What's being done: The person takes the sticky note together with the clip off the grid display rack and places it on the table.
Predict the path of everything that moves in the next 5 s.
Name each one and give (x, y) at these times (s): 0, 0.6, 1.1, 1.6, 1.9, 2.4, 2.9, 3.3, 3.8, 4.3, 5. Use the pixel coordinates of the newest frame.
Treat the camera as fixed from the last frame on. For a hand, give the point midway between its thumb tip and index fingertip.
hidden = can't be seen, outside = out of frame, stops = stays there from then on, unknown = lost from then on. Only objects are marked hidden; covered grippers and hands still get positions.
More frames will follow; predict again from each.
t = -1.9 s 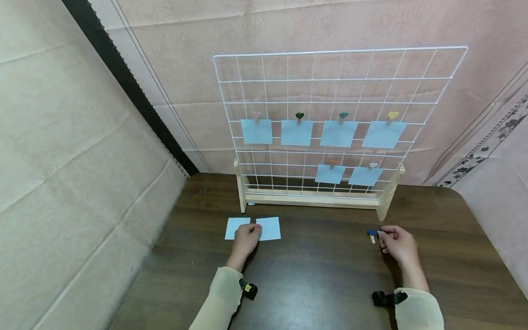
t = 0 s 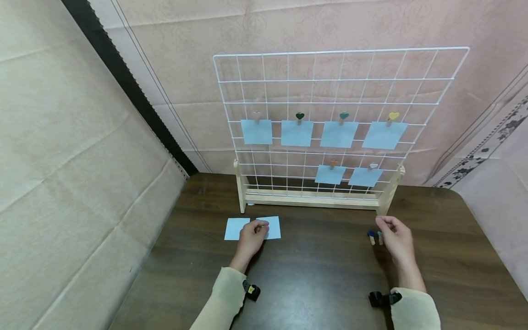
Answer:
left hand: (267, 226) (273, 219) (278, 212) (287, 205) (293, 199) (306, 194) (311, 186) (313, 185) (314, 179) (319, 181) (317, 183)
right hand: (375, 218) (362, 201) (352, 192) (344, 177) (342, 171) (339, 166) (335, 161) stops

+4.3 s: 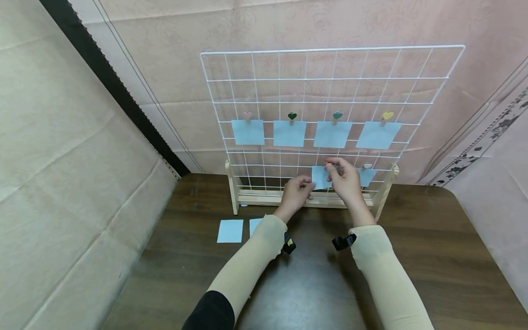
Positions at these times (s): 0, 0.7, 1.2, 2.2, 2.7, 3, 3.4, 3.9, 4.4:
light blue sticky note: (323, 178) (322, 179) (312, 184) (304, 197) (300, 206) (298, 211) (295, 217) (291, 228) (291, 232)
orange heart clip: (327, 164) (327, 163) (336, 170) (358, 196) (364, 209) (373, 217) (378, 223) (384, 230) (388, 235)
left hand: (313, 182) (310, 184) (300, 189) (292, 203) (290, 211) (287, 215) (285, 221) (282, 227) (279, 229)
right hand: (324, 161) (326, 161) (334, 166) (357, 191) (365, 202) (373, 209) (378, 215) (383, 222) (386, 229)

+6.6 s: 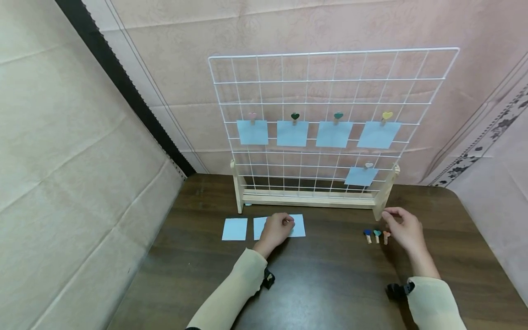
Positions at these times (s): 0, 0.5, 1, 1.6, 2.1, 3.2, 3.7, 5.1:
light blue sticky note: (361, 177) (361, 177) (361, 177) (361, 177) (361, 177) (360, 177) (360, 179) (343, 189)
left hand: (292, 221) (303, 212) (320, 201) (332, 188) (337, 182) (348, 178) (348, 179) (328, 191)
right hand: (382, 211) (380, 193) (376, 175) (374, 162) (370, 160) (365, 161) (366, 162) (372, 169)

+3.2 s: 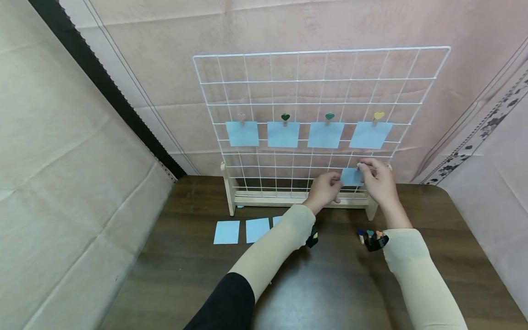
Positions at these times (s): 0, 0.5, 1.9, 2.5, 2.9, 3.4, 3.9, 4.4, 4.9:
light blue sticky note: (352, 177) (353, 179) (335, 190) (330, 196) (328, 202) (323, 210) (321, 214) (317, 219) (314, 224)
white heart clip: (360, 166) (359, 166) (365, 175) (370, 187) (370, 193) (373, 202) (376, 213) (381, 223) (383, 229)
left hand: (341, 178) (341, 180) (321, 192) (318, 200) (314, 208) (307, 214) (304, 219) (299, 222) (301, 217)
right hand: (358, 161) (358, 162) (364, 169) (369, 180) (370, 186) (374, 196) (377, 206) (381, 216) (384, 223)

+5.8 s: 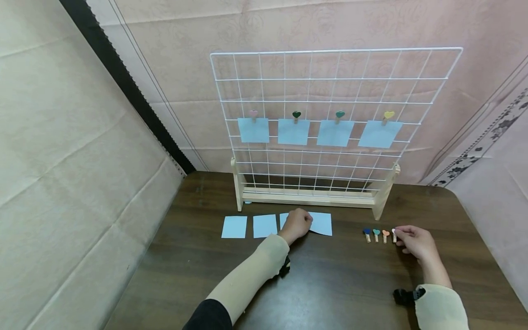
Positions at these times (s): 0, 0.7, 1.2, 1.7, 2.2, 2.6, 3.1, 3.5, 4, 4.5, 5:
light blue sticky note: (320, 224) (320, 223) (307, 231) stops
left hand: (305, 223) (310, 222) (310, 222) (308, 225) (304, 222) (296, 218) (281, 208) (265, 196) (250, 177) (244, 165) (239, 154)
right hand: (395, 230) (394, 233) (395, 229) (390, 227) (366, 222) (339, 213) (299, 207) (282, 199) (267, 184) (258, 166) (258, 143)

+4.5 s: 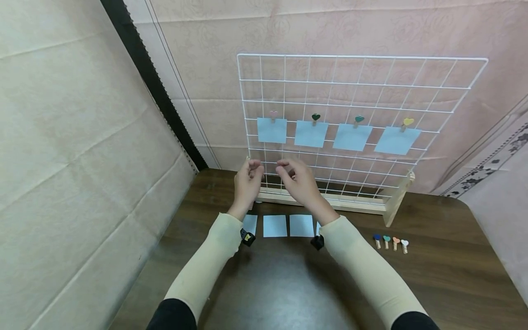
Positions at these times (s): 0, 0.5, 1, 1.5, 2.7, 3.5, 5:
light blue sticky note: (271, 130) (271, 130) (271, 130) (271, 130) (268, 131) (270, 136) (266, 158)
pink heart clip: (273, 115) (273, 115) (273, 115) (273, 115) (273, 116) (279, 117) (308, 148)
left hand: (260, 164) (256, 153) (256, 145) (255, 142) (259, 142) (258, 148) (254, 168)
right hand: (274, 166) (276, 143) (276, 120) (273, 110) (270, 113) (278, 114) (307, 144)

